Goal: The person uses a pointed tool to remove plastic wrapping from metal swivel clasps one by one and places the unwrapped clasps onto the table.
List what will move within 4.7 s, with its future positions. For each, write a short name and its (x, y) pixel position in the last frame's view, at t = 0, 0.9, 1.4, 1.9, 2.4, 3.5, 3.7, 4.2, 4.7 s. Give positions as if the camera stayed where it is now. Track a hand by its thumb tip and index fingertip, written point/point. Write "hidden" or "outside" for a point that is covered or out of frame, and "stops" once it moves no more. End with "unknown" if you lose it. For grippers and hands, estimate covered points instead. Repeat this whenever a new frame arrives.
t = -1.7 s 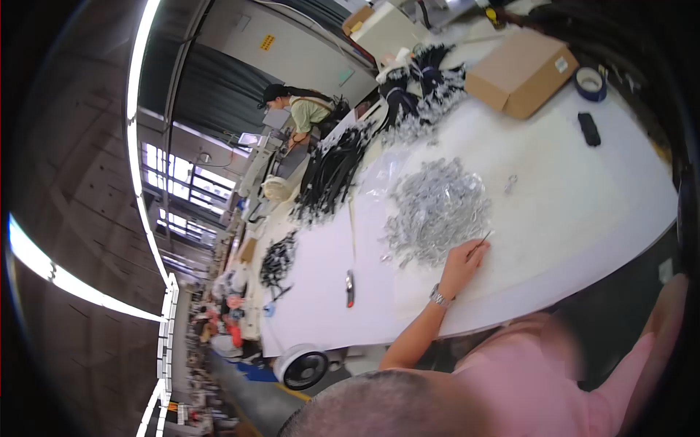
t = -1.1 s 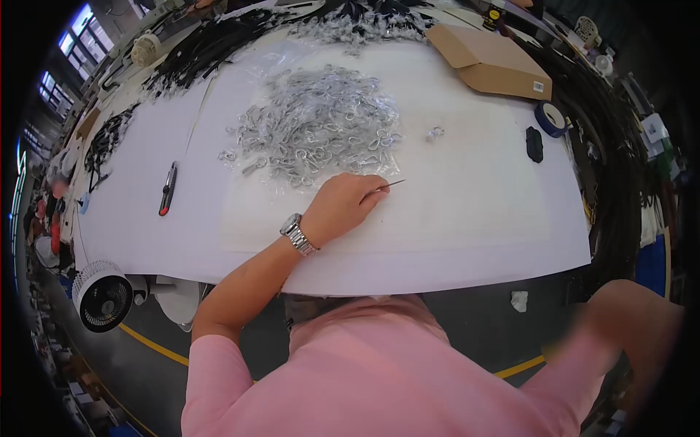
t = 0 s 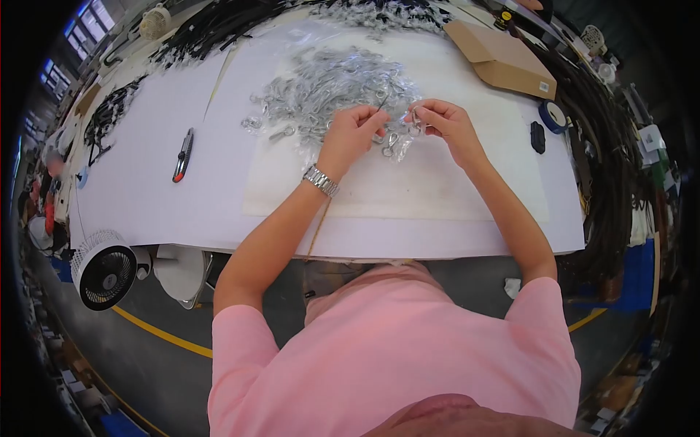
pointed tool with cord: (375, 111) (386, 127) (384, 132) (384, 124) (390, 130) (376, 122) stops
metal swivel clasp in plastic: (415, 120) (408, 149) (404, 154) (417, 151) (412, 132) (402, 131) stops
left hand: (386, 114)/(389, 121) (401, 134)/(394, 136) (395, 134)/(385, 137) (401, 127)/(395, 136) (410, 135)/(411, 140) (398, 125)/(401, 127) (394, 124)/(399, 125) (401, 126)/(403, 122) (399, 125)/(392, 114)
right hand: (419, 110)/(411, 108) (414, 146)/(406, 149) (405, 148)/(398, 157) (416, 142)/(407, 153) (427, 110)/(402, 117) (432, 115)/(413, 121) (434, 116)/(415, 119) (425, 120)/(413, 114) (430, 116)/(407, 116)

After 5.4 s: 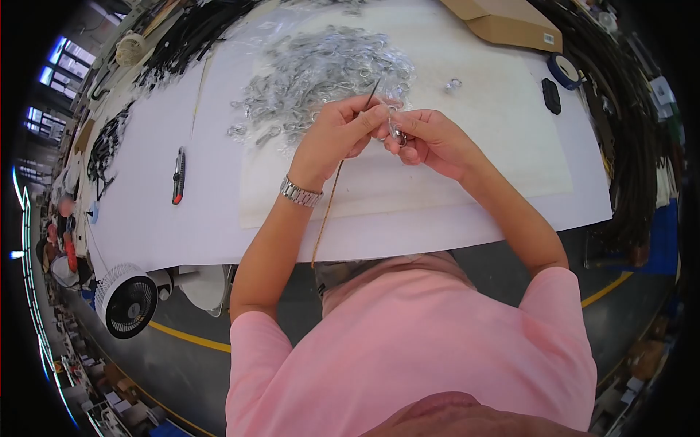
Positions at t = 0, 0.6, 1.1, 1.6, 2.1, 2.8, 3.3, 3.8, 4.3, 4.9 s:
pointed tool with cord: (364, 108) (349, 104) (372, 112) (391, 124) (393, 110) (349, 93) (356, 98) (353, 100) (371, 104) (369, 113)
metal swivel clasp in plastic: (396, 130) (379, 126) (384, 122) (391, 126) (396, 127) (507, 66) stops
metal swivel clasp in plastic: hidden hidden hidden hidden hidden (396, 89) (381, 117) (384, 110) (398, 112) (391, 114)
left hand: (384, 106)/(393, 113) (371, 102)/(377, 107) (374, 123)/(391, 117) (384, 132)/(405, 114) (377, 122)/(388, 102) (355, 100)/(363, 107) (371, 110)/(372, 113) (365, 105)/(361, 118) (391, 112)/(390, 122) (391, 115)/(394, 126)
right hand: (401, 112)/(384, 131) (387, 135)/(392, 136) (397, 116)/(392, 136) (402, 120)/(391, 118) (399, 117)/(389, 124) (409, 92)/(400, 84) (385, 122)/(389, 127) (391, 97)/(393, 100) (406, 85)/(403, 94) (396, 83)/(395, 94)

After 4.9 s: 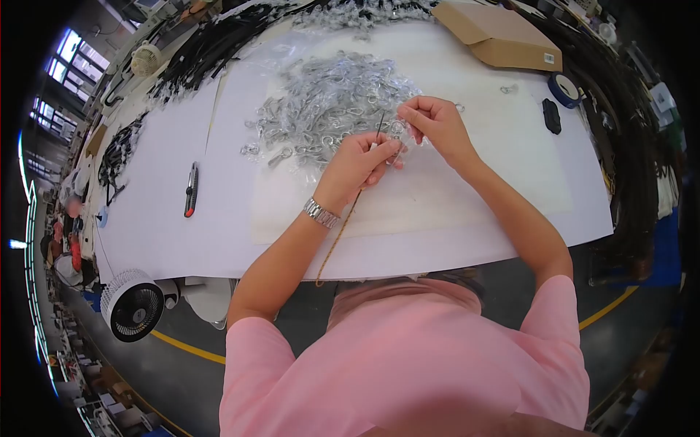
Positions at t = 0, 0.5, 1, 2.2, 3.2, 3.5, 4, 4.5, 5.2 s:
pointed tool with cord: (376, 139) (389, 142) (384, 143) (361, 137) (365, 137) (364, 134) (366, 140) (345, 121) (384, 141)
metal swivel clasp in plastic: (397, 140) (411, 132) (411, 137) (391, 136) (408, 133) (399, 152) (406, 159) (398, 142) (400, 132)
left hand: (396, 141)/(399, 151) (410, 147)/(410, 155) (406, 148)/(407, 151) (387, 134)/(389, 137) (394, 135)/(398, 145) (393, 139)/(395, 142) (396, 149)/(396, 146) (359, 121)/(372, 118) (391, 146)/(397, 134)
right hand: (402, 110)/(401, 120) (422, 108)/(405, 118) (422, 113)/(398, 123) (428, 119)/(405, 124) (412, 123)/(393, 132) (403, 145)/(394, 162) (405, 151)/(393, 162) (404, 145)/(394, 154) (412, 139)/(401, 141)

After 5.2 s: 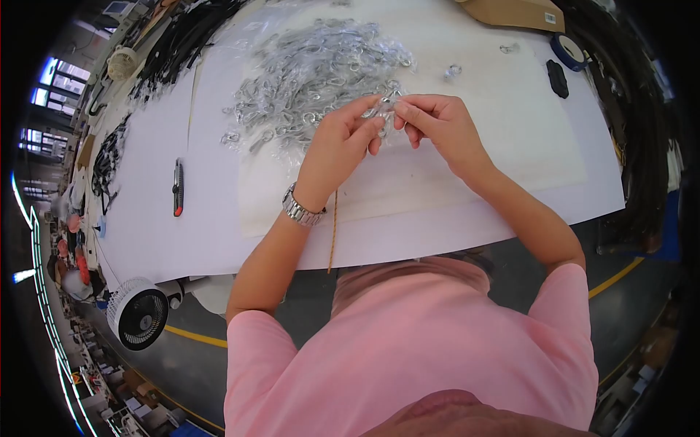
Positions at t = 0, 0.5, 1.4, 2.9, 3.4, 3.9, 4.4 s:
pointed tool with cord: (370, 113) (369, 108) (361, 123) (362, 125) (357, 125) (335, 118) (335, 119)
metal swivel clasp in plastic: (387, 102) (409, 55) (449, 70) stops
metal swivel clasp in plastic: hidden hidden (389, 141) (392, 110) (387, 122) (381, 115) (384, 109)
left hand: (378, 118)/(385, 104) (374, 118)/(387, 120) (380, 117)/(379, 126) (389, 122)/(398, 132) (389, 132)/(390, 132) (370, 109)/(373, 112) (368, 110)/(371, 106)
right hand: (401, 108)/(389, 111) (412, 60)/(417, 55) (393, 140)/(402, 147) (395, 79)/(362, 85) (411, 86)/(391, 100) (416, 84)/(394, 100) (409, 92)/(387, 103)

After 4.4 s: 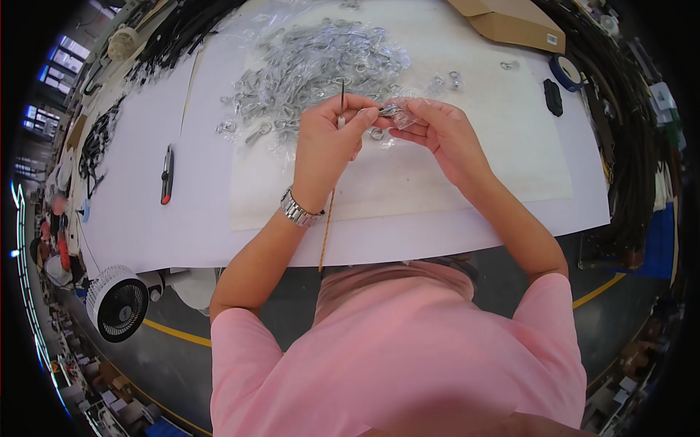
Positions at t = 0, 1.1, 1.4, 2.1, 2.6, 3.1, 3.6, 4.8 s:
pointed tool with cord: (341, 116) (359, 120) (349, 118) (363, 119) (378, 136) (378, 123) (360, 115) (354, 125)
metal swivel clasp in plastic: (389, 111) (393, 138) (387, 135) (383, 126) (388, 129) (426, 112) (488, 60) (488, 60)
metal swivel clasp in plastic: hidden hidden hidden hidden hidden hidden (404, 98) (387, 130)
left hand: (375, 110)/(377, 107) (384, 118)/(395, 120) (378, 119)/(375, 119) (368, 118)/(381, 119) (381, 140)/(401, 121) (374, 126)/(383, 117) (372, 118)/(381, 124) (375, 120)/(361, 134)
right hand: (416, 97)/(392, 105) (402, 122)/(387, 147) (391, 128)/(379, 142) (396, 131)/(395, 151) (399, 127)/(391, 146) (433, 102)/(417, 110) (402, 99)/(413, 93) (391, 129)/(384, 139)

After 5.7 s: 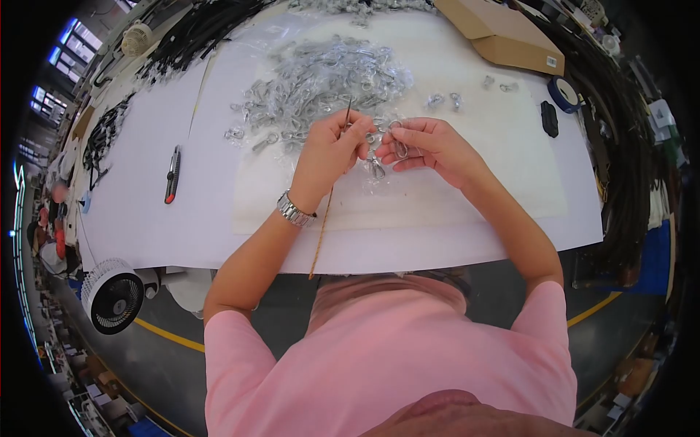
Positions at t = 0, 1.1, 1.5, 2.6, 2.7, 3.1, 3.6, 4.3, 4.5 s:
pointed tool with cord: (346, 125) (347, 135) (343, 132) (352, 132) (336, 124) (349, 130) (326, 113) (382, 146) (385, 141)
metal swivel clasp in plastic: (399, 141) (383, 128) (381, 132) (396, 133) (396, 133) (385, 151) (377, 137) (386, 138) (388, 135)
left hand: (372, 127)/(373, 133) (380, 136)/(383, 135) (378, 132)/(382, 128) (378, 130)/(379, 144) (368, 117)/(374, 130) (378, 133)/(376, 137) (350, 110)/(361, 115) (382, 150)/(398, 132) (381, 145)/(395, 129)
right hand: (396, 131)/(385, 143) (419, 109)/(397, 120) (416, 111)/(395, 123) (407, 117)/(385, 124) (404, 118)/(385, 130) (388, 140)/(377, 151) (387, 150)/(389, 156) (395, 140)/(389, 155) (394, 140)/(386, 153)

